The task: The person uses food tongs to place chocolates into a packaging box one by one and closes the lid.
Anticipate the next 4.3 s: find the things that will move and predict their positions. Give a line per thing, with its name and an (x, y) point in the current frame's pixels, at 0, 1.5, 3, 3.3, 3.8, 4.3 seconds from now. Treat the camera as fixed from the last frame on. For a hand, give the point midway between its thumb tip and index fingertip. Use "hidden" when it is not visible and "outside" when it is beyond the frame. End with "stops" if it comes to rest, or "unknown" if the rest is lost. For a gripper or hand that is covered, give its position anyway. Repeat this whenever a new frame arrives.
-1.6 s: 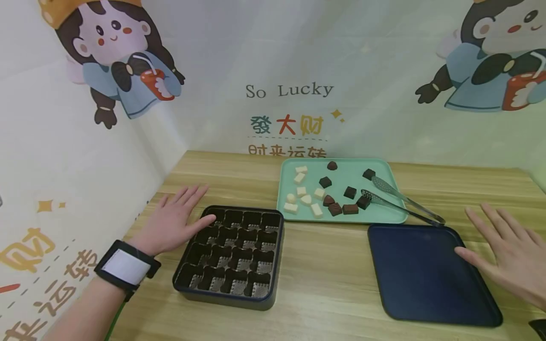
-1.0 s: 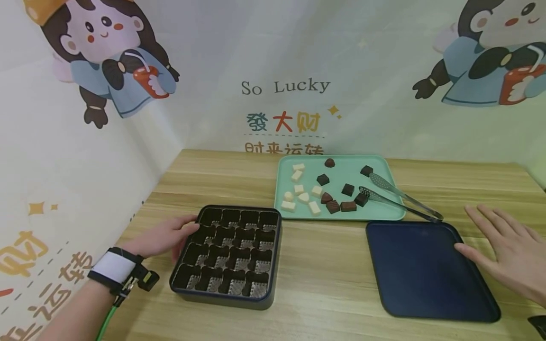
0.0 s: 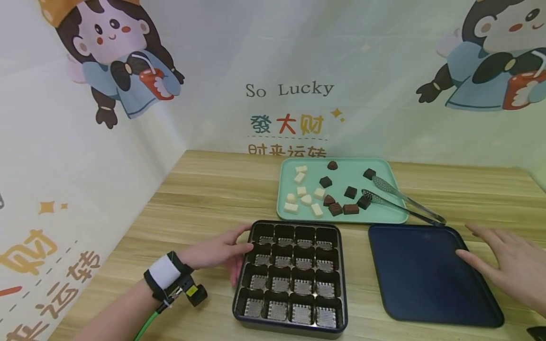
dark compartmented chocolate box: (292, 277) (331, 275) stops
metal food tongs: (404, 202) (396, 197) (378, 198) (380, 194) (326, 218) (297, 227)
dark square chocolate: (364, 202) (364, 202) (364, 203) (363, 198) (305, 228) hidden
left hand: (252, 231) (284, 230) (283, 229) (284, 229) (282, 236) (283, 235)
right hand: (442, 231) (384, 199) (379, 191) (380, 193) (332, 217) (299, 210)

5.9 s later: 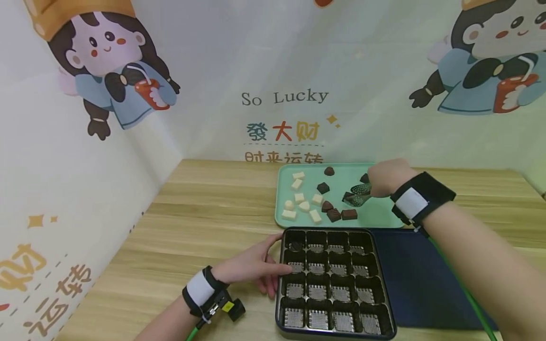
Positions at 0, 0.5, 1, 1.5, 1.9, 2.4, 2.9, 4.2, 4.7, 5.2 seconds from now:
metal food tongs: (363, 193) (360, 193) (351, 199) (324, 230) (324, 228) (323, 227) (354, 184) (350, 177) (367, 216) (351, 231)
dark square chocolate: (348, 197) (348, 198) (330, 206) (314, 237) (315, 241) (316, 245) stops
dark square chocolate: (323, 188) (323, 188) (323, 188) (323, 188) (323, 188) (323, 188) (323, 188) (331, 181) (338, 221) (335, 238)
right hand: (367, 187) (361, 189) (348, 199) (331, 218) (307, 223) (328, 212) (353, 190) (348, 180) (363, 214) (355, 226)

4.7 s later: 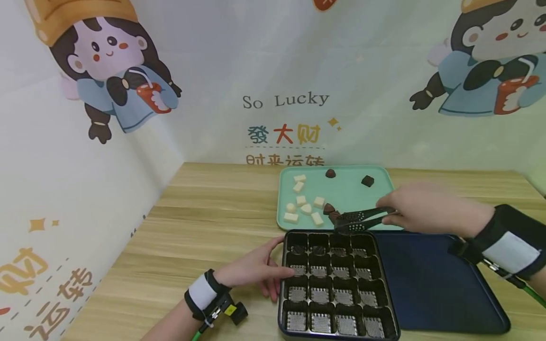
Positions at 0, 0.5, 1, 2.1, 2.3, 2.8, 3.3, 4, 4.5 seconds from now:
metal food tongs: (369, 218) (353, 233) hidden (389, 179) (385, 181) (382, 180) (386, 184) (387, 236) (364, 245)
dark square chocolate: (340, 224) (338, 240) hidden (339, 253) stops
dark square chocolate: (368, 181) (368, 181) (368, 181) (368, 181) (368, 181) (368, 182) (362, 185) (357, 243) hidden
right hand: (365, 216) (357, 228) (336, 225) (388, 187) (381, 186) (380, 182) (381, 186) (385, 233) (366, 230)

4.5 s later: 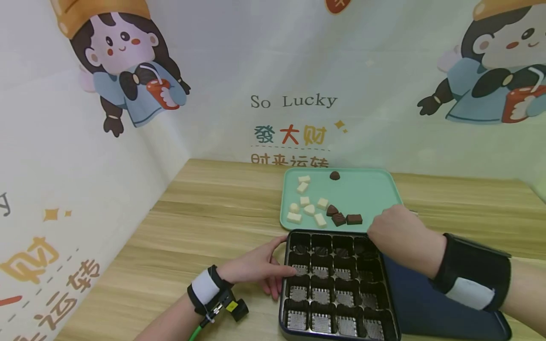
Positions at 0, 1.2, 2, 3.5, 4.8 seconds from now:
metal food tongs: (369, 245) (387, 208) (350, 209) (336, 206) hidden
white rectangular chocolate: (320, 220) (320, 220) (320, 220) (312, 208) hidden
right hand: (370, 231) (380, 209) (344, 206) (338, 209) (292, 243)

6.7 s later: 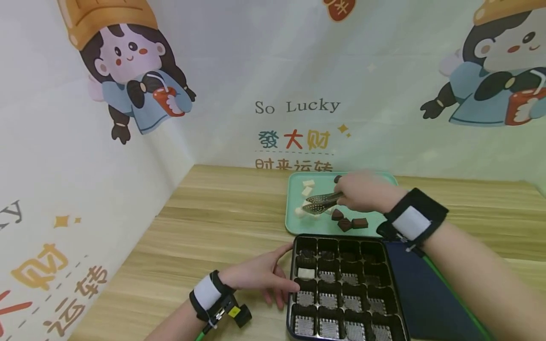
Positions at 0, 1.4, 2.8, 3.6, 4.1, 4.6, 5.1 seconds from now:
metal food tongs: (328, 201) (331, 267) (324, 177) (315, 180) (354, 182) (382, 243) (367, 260)
white rectangular chocolate: (308, 205) (324, 272) (327, 275) stops
white rectangular chocolate: (307, 191) (307, 191) (307, 191) (309, 191) (329, 186) (349, 248) (349, 269)
right hand: (328, 201) (331, 246) (321, 169) (309, 170) (352, 179) (381, 235) (375, 249)

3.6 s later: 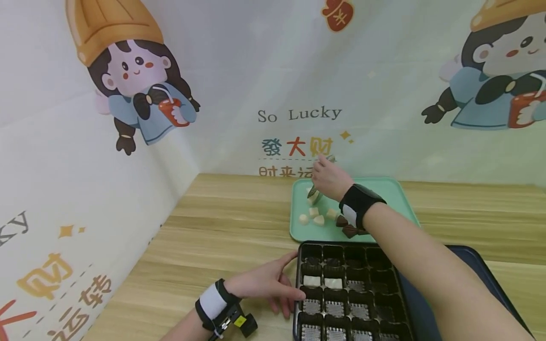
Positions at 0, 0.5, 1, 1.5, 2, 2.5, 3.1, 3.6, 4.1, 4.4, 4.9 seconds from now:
metal food tongs: (318, 186) (358, 187) (387, 248) (372, 266) (369, 259) (366, 252) (331, 184) (325, 181) (328, 183) (326, 185) (351, 180)
white rectangular chocolate: (312, 197) (333, 192) (354, 253) (355, 275) (355, 279) stops
white rectangular chocolate: (311, 188) (311, 188) (311, 188) (311, 188) (311, 188) (311, 188) (311, 188) (311, 188) (311, 188) (313, 188) (329, 182)
right hand: (312, 176) (355, 184) (386, 240) (380, 255) (354, 258) (371, 242) (330, 180) (322, 177) (324, 178) (326, 181) (350, 181)

